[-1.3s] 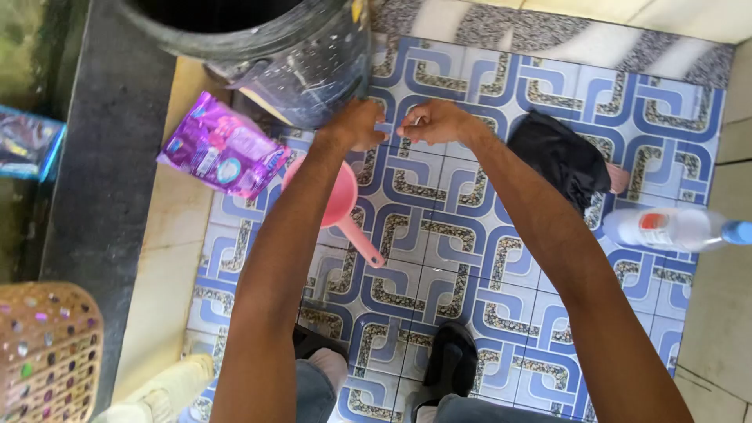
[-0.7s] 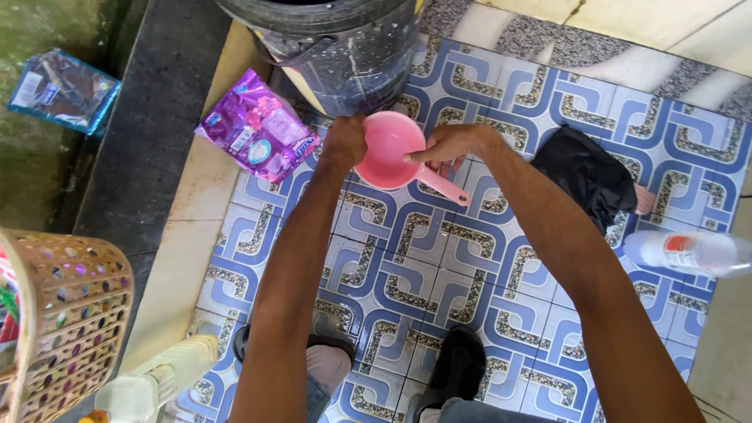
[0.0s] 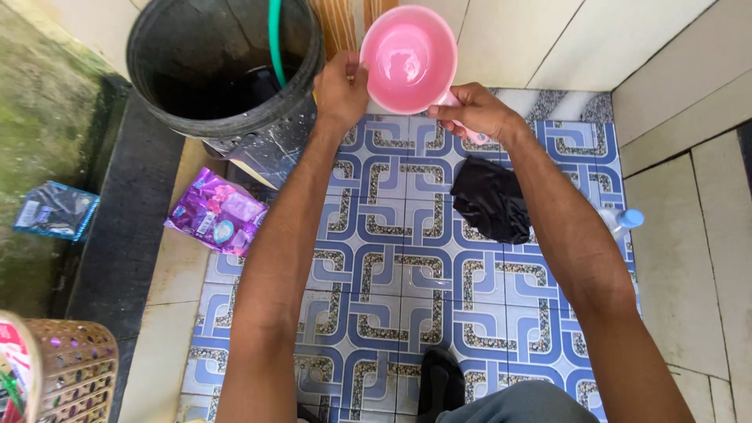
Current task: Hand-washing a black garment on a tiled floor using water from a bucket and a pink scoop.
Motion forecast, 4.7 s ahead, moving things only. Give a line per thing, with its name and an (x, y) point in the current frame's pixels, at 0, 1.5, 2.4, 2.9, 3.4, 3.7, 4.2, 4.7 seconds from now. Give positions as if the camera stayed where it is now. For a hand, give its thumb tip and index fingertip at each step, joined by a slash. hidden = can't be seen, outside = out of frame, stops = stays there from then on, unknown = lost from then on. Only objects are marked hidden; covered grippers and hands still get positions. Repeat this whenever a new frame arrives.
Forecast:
pink plastic water scoop: (410, 63) (261, 105) outside (554, 80) (571, 141) (565, 143) (561, 128) (536, 127)
black garment: (490, 200) (490, 200) (490, 200) (490, 200) (490, 200) (506, 214) (467, 192) (457, 184)
left hand: (365, 63)/(361, 60) (219, 86)/(212, 94) outside (499, 82)/(510, 71) (502, 200)/(509, 185) (495, 209)/(504, 191) (455, 196)/(462, 173) (474, 191)/(472, 169)
right hand: (431, 110)/(435, 116) (283, 102)/(281, 97) outside/(406, 6) (578, 112)/(578, 119) (575, 167)/(591, 172) (567, 171)/(581, 176) (558, 153)/(570, 155) (538, 169)/(550, 165)

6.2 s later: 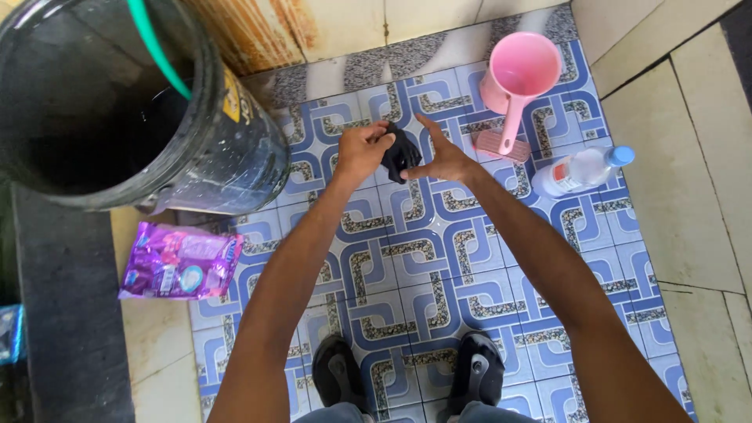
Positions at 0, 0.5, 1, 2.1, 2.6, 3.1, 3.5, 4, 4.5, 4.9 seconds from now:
black garment: (401, 153) (310, 140) (283, 157) (293, 161) (332, 116) (307, 136) (281, 159) (285, 165) (320, 121) (412, 100)
left hand: (390, 136)/(386, 130) (302, 125)/(264, 106) (281, 145)/(269, 151) (269, 135)/(278, 147) (313, 99)/(301, 83) (281, 112)/(300, 121) (229, 131)/(263, 146) (239, 137)/(266, 150) (249, 58)/(274, 66) (412, 87)/(386, 72)
right hand: (403, 178)/(416, 117) (314, 154)/(307, 140) (279, 130)/(260, 154) (288, 137)/(288, 167) (338, 74)/(310, 92) (298, 91)/(282, 122) (269, 134)/(269, 156) (267, 138)/(265, 160) (317, 92)/(289, 107) (430, 80)/(419, 62)

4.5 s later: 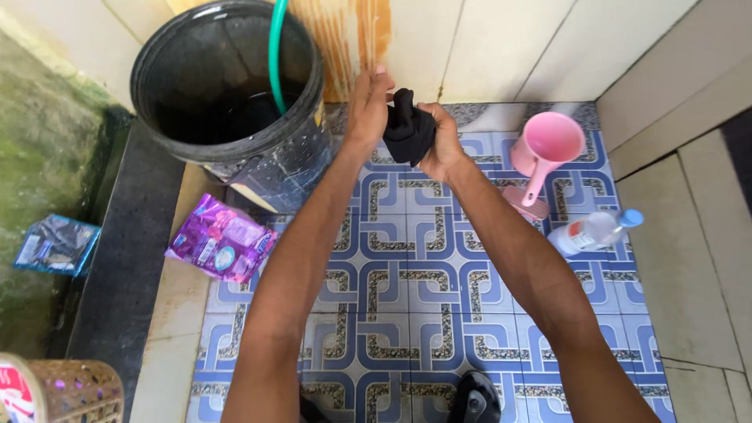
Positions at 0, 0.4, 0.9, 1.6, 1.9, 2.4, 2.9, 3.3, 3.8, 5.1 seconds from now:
black garment: (408, 129) (503, 117) (509, 137) (536, 125) (503, 128) (467, 200) (452, 221) (451, 210) (453, 161) (444, 246)
left hand: (382, 68)/(390, 80) (515, 93)/(492, 85) (518, 109)/(521, 94) (489, 128)/(474, 119) (472, 113)/(457, 102) (435, 182)/(428, 168) (441, 224)/(440, 205) (449, 219)/(448, 199) (452, 169)/(450, 152) (443, 266)/(442, 236)
right hand: (423, 100)/(397, 108) (523, 95)/(514, 85) (544, 123)/(553, 108) (561, 98)/(565, 91) (548, 112)/(550, 96) (503, 170)/(502, 166) (466, 221)/(470, 199) (453, 222)/(454, 202) (457, 165)/(457, 150) (447, 267)/(447, 239)

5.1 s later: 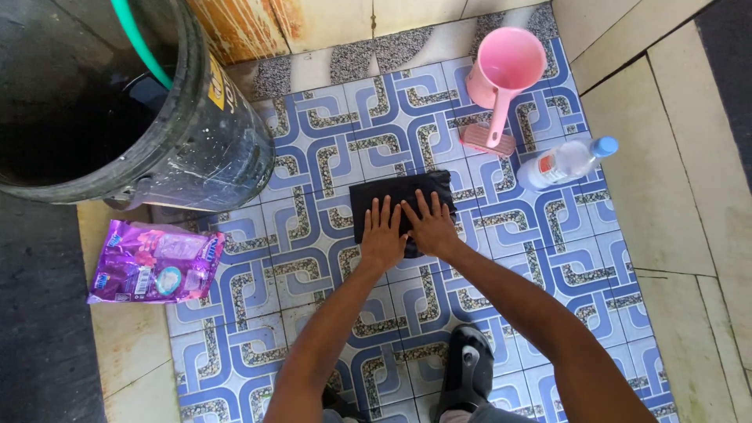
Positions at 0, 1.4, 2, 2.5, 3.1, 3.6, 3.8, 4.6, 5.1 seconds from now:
black garment: (402, 211) (389, 99) (385, 159) (389, 229) (417, 157) (418, 137) (415, 170) (402, 210) (427, 169)
left hand: (405, 234)/(397, 202) (386, 114)/(379, 82) (383, 177)/(373, 146) (386, 247)/(379, 217) (411, 175)/(411, 145) (412, 156)/(413, 126) (407, 190)/(410, 158) (396, 235)/(401, 198) (419, 187)/(424, 153)
right hand: (409, 233)/(404, 202) (392, 122)/(384, 88) (390, 183)/(379, 147) (395, 253)/(388, 217) (417, 180)/(418, 144) (416, 158)/(418, 124) (413, 190)/(415, 154) (396, 237)/(406, 199) (426, 186)/(430, 158)

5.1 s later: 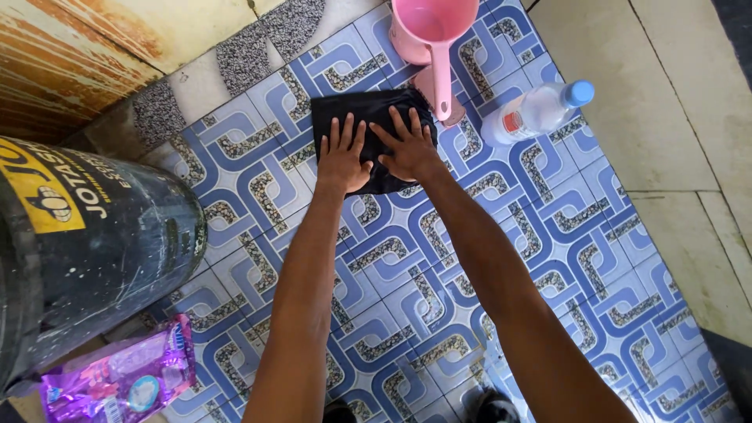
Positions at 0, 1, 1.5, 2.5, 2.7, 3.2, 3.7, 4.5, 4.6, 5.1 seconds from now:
black garment: (372, 139) (404, 233) (429, 234) (426, 175) (416, 223) (381, 282) (337, 212) (318, 170) (324, 193) (363, 280)
left hand: (371, 163)/(363, 120) (400, 261)/(392, 222) (423, 254)/(423, 221) (419, 198)/(419, 161) (412, 247)/(408, 212) (374, 306)/(365, 276) (332, 231)/(320, 196) (316, 194)/(301, 157) (322, 213)/(308, 177) (357, 301)/(347, 266)
right hand: (378, 160)/(372, 124) (408, 259)/(403, 227) (430, 260)/(430, 224) (425, 200)/(426, 162) (416, 249)/(416, 211) (390, 307)/(374, 269) (339, 239)/(328, 198) (322, 199)/(308, 157) (329, 220)/(316, 178) (364, 309)/(355, 269)

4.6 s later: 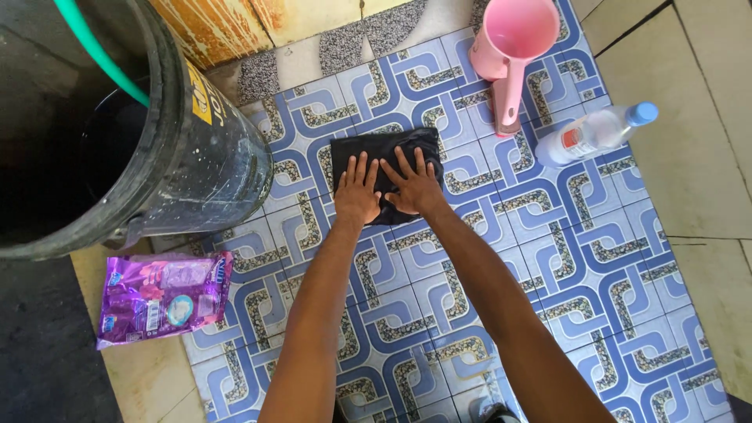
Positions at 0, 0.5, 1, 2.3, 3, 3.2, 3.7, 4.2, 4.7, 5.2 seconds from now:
black garment: (385, 174) (402, 257) (410, 231) (410, 219) (444, 229) (457, 196) (464, 174) (450, 241) (432, 270) (431, 187)
left hand: (379, 192)/(375, 158) (392, 277)/(391, 241) (401, 251)/(403, 210) (400, 243)/(402, 200) (430, 248)/(439, 208) (444, 218)/(453, 176) (453, 194)/(459, 155) (442, 259)/(444, 222) (424, 292)/(424, 246) (419, 204)/(424, 161)
right hand: (384, 197)/(382, 160) (398, 285)/(397, 245) (408, 257)/(409, 215) (406, 248)/(407, 208) (437, 258)/(446, 218) (451, 225)/(460, 185) (457, 201)/(465, 160) (445, 268)/(450, 229) (431, 300)/(430, 253) (430, 218)/(429, 170)

